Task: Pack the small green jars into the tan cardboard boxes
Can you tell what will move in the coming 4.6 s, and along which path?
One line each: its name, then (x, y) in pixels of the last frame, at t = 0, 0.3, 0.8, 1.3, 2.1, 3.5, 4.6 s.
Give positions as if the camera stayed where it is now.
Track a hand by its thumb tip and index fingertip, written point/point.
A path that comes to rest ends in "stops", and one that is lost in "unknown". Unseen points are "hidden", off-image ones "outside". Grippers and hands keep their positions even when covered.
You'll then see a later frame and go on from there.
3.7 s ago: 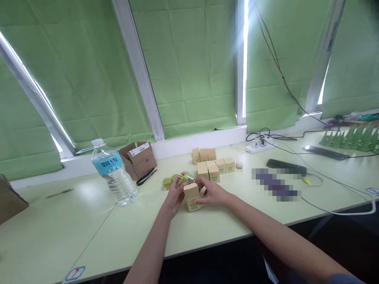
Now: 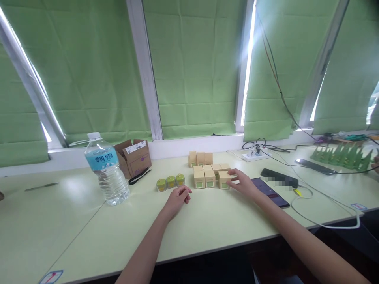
tan cardboard box with green label: (208, 159) (208, 159) (208, 160) (193, 173) (189, 195) stops
small green jar: (180, 181) (180, 181) (180, 181) (180, 181) (180, 181) (187, 173) (188, 175)
left hand: (190, 190)/(191, 194) (190, 191)/(192, 195) (190, 193)/(192, 196) (181, 183)/(182, 184) (180, 183)/(181, 187) (192, 176)/(192, 168) (193, 178)/(192, 173)
right hand: (229, 182)/(228, 175) (224, 179)/(225, 175) (212, 158)/(208, 156) (198, 161)/(193, 157) (187, 197)/(187, 183) (190, 200)/(193, 184) (189, 201)/(194, 183)

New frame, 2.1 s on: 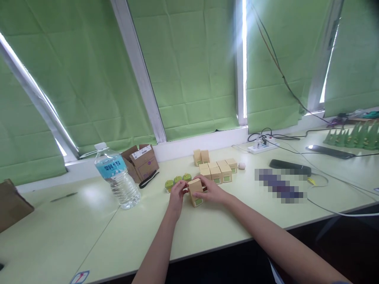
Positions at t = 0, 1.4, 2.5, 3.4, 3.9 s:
small green jar: (187, 177) (192, 172) (193, 174) (196, 182) hidden
left hand: (187, 182)/(188, 186) (197, 175)/(196, 167) (198, 177)/(197, 172) (195, 187)/(200, 183) (194, 181)/(192, 184)

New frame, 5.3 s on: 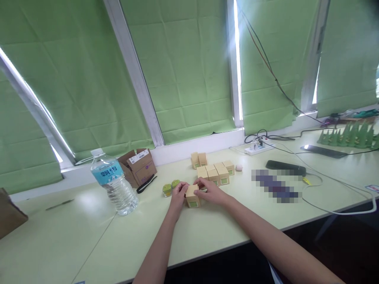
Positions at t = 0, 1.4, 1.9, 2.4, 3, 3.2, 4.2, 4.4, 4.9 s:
tan cardboard box with green label: (192, 197) (234, 178) (226, 176) (228, 175) stops
tan cardboard box with green label: (203, 159) (203, 159) (203, 159) (199, 155) (195, 150) (185, 172) (196, 192) stops
left hand: (188, 184)/(188, 187) (192, 188)/(194, 192) (192, 191)/(195, 195) (193, 193)/(195, 196) (188, 185)/(190, 189) (178, 181)/(182, 180) (195, 190)/(192, 181) stops
right hand: (195, 192)/(194, 186) (240, 178)/(237, 170) (226, 167)/(224, 162) unknown

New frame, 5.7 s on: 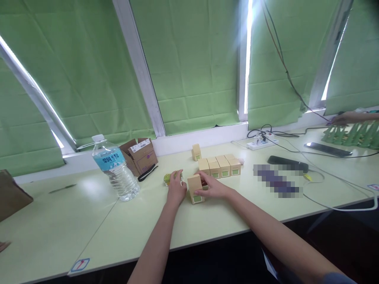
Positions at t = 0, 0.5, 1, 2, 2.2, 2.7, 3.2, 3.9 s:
small green jar: (179, 177) (183, 178) (182, 171) (187, 172) (187, 174) hidden hidden hidden
left hand: (182, 182)/(182, 170) (187, 182)/(185, 172) (185, 173)/(181, 166) (188, 176)/(186, 168) (187, 176)/(188, 171) (191, 180)/(194, 175) (191, 176)/(192, 179) (194, 178)/(192, 176)
right hand: (196, 195)/(193, 180) (195, 195)/(195, 179) (195, 189)/(195, 179) (195, 191)/(197, 179) (196, 190)/(198, 178) (196, 187)/(197, 176) (196, 184)/(197, 176) (200, 176)/(197, 176)

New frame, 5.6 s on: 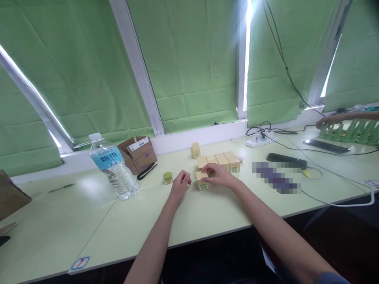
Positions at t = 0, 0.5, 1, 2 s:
tan cardboard box with green label: (195, 150) (195, 150) (192, 153) (180, 167)
left hand: (190, 174)/(190, 180) (198, 185)/(200, 184) (198, 186)/(200, 188) (164, 174)/(169, 178)
right hand: (202, 179)/(202, 173) (203, 175)/(205, 173) (193, 151)/(193, 151) (189, 159)/(184, 157)

